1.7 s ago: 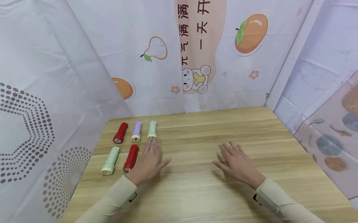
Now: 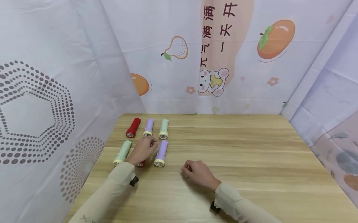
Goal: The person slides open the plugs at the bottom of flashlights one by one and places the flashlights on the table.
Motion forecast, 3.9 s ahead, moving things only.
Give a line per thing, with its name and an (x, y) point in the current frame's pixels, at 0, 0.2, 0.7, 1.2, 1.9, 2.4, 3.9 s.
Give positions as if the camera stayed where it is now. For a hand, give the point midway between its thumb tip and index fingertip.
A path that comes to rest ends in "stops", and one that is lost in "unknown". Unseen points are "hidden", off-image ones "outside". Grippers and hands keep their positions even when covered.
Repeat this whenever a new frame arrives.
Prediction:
purple flashlight with yellow rim: (162, 153) (162, 153) (162, 153) (162, 153) (161, 153) (160, 153) (170, 152)
left hand: (155, 143) (156, 143) (157, 143) (156, 143) (158, 144) (159, 144) (167, 142)
right hand: (181, 172) (176, 169) (165, 165) (162, 165) (159, 165) (159, 166) (169, 164)

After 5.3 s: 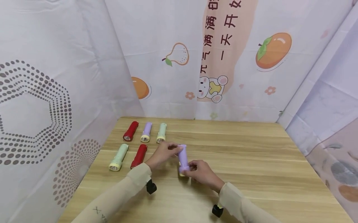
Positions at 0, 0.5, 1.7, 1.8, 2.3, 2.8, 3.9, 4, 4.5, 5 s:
purple flashlight with yellow rim: (183, 160) (189, 162) (199, 165) (200, 166) (202, 169) (203, 172) stops
left hand: (181, 149) (186, 151) (197, 155) (198, 156) (202, 162) (204, 170) (204, 166) stops
right hand: (182, 172) (188, 175) (199, 177) stops

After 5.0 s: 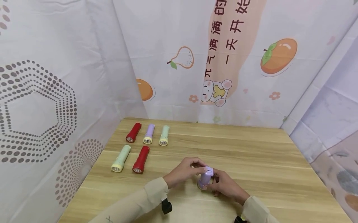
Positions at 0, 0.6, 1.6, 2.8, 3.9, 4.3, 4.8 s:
left hand: (207, 171) (207, 171) (208, 171) (208, 171) (205, 171) (205, 167) (204, 162)

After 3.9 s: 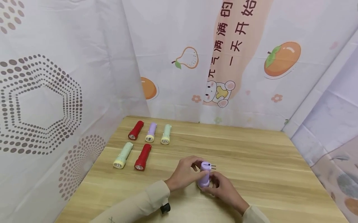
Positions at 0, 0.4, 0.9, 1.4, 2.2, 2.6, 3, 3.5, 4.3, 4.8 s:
purple flashlight with yellow rim: (205, 175) (206, 175) (206, 172) (210, 170) (219, 169) (223, 169) (229, 167) (237, 166) (247, 164) (253, 166)
left hand: (207, 170) (207, 166) (205, 161) (210, 159) (218, 158) (223, 157) (230, 155) (237, 154) (245, 152) (252, 155)
right hand: (203, 186) (204, 186) (206, 185) (211, 184) (219, 183) (223, 182) (229, 179) (237, 177) (248, 176) (255, 177)

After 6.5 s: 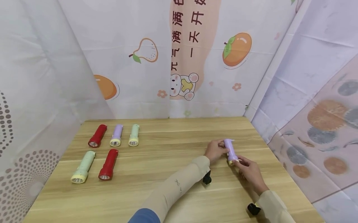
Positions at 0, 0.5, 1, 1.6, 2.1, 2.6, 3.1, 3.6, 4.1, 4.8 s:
left hand: (228, 147) (229, 151) (227, 152) (209, 150) (194, 158) (182, 172) (177, 174) (169, 167) (153, 157) (135, 143)
right hand: (235, 160) (235, 158) (235, 159) (234, 152) (210, 156) (191, 168) (186, 172) (179, 173) (170, 171) (156, 162)

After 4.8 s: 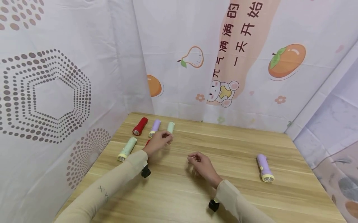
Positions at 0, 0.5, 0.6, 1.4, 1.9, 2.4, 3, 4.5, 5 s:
pale green flashlight with yellow rim: (170, 129) (170, 129) (170, 129) (170, 129) (170, 129) (170, 129) (170, 131) (169, 133) (177, 138)
left hand: (171, 138) (167, 132) (167, 130) (166, 127) (167, 127) (166, 126) (165, 129) (168, 123) (178, 127)
right hand: (187, 158) (182, 154) (181, 153) (176, 146) (172, 142) (170, 138) (167, 138) (166, 142) (174, 148)

